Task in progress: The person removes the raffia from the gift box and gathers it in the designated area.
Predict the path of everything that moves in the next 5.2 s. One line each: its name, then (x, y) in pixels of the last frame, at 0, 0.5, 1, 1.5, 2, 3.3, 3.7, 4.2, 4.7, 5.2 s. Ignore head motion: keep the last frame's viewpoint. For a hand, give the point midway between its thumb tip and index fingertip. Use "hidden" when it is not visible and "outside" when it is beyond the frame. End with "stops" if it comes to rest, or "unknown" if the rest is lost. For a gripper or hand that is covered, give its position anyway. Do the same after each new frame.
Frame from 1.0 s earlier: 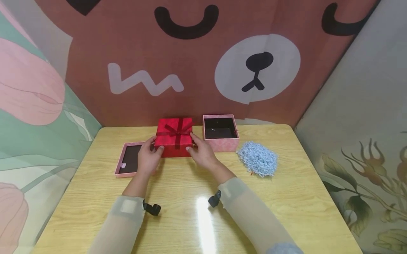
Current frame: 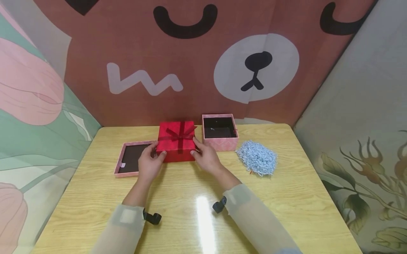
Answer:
red gift box base: (178, 155) (180, 162) (182, 170) (184, 179) (188, 180) (207, 177) stops
red box lid with ribbon bow: (176, 136) (179, 143) (181, 150) (183, 159) (188, 161) (207, 158) (208, 158) (207, 156) (207, 151) (201, 147)
left hand: (163, 147) (165, 155) (167, 164) (168, 175) (173, 178) (193, 173) (193, 173) (193, 170) (191, 165) (184, 162)
right hand: (193, 144) (197, 152) (200, 160) (203, 170) (208, 174) (227, 170) (228, 170) (227, 167) (228, 163) (224, 160)

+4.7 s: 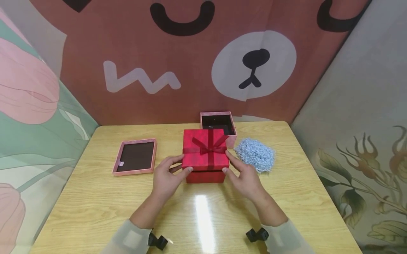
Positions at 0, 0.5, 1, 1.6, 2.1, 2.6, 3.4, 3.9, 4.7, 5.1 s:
red box lid with ribbon bow: (205, 149) (200, 144) (191, 140) (179, 143) (165, 147) (154, 156) (140, 173) (135, 181) (129, 193) (129, 196)
left hand: (190, 163) (182, 159) (172, 156) (161, 155) (147, 155) (132, 163) (116, 176) (115, 187) (113, 198) (112, 201)
right hand: (226, 160) (223, 158) (216, 155) (205, 154) (193, 161) (181, 170) (165, 184) (158, 187) (150, 198) (148, 201)

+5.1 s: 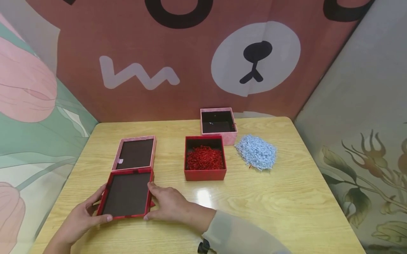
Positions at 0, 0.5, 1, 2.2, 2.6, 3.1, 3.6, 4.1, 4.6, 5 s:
left hand: (111, 200) (112, 199) (111, 199) (117, 183) (133, 176) (150, 166) (162, 159) (179, 160) (189, 159) (190, 160)
right hand: (147, 200) (146, 199) (147, 199) (157, 186) (165, 180) (179, 167) (190, 159) (198, 156) stops

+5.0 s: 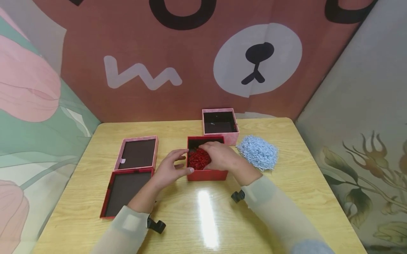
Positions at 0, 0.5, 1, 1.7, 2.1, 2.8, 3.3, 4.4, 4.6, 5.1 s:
red raffia bunch: (199, 159) (199, 159) (199, 159) (199, 162) (201, 160) (210, 157) (225, 155) (248, 167) (249, 171) (246, 174)
right hand: (202, 158) (200, 158) (204, 155) (202, 161) (201, 157) (209, 149) (224, 146) (251, 164) (251, 167) (248, 170)

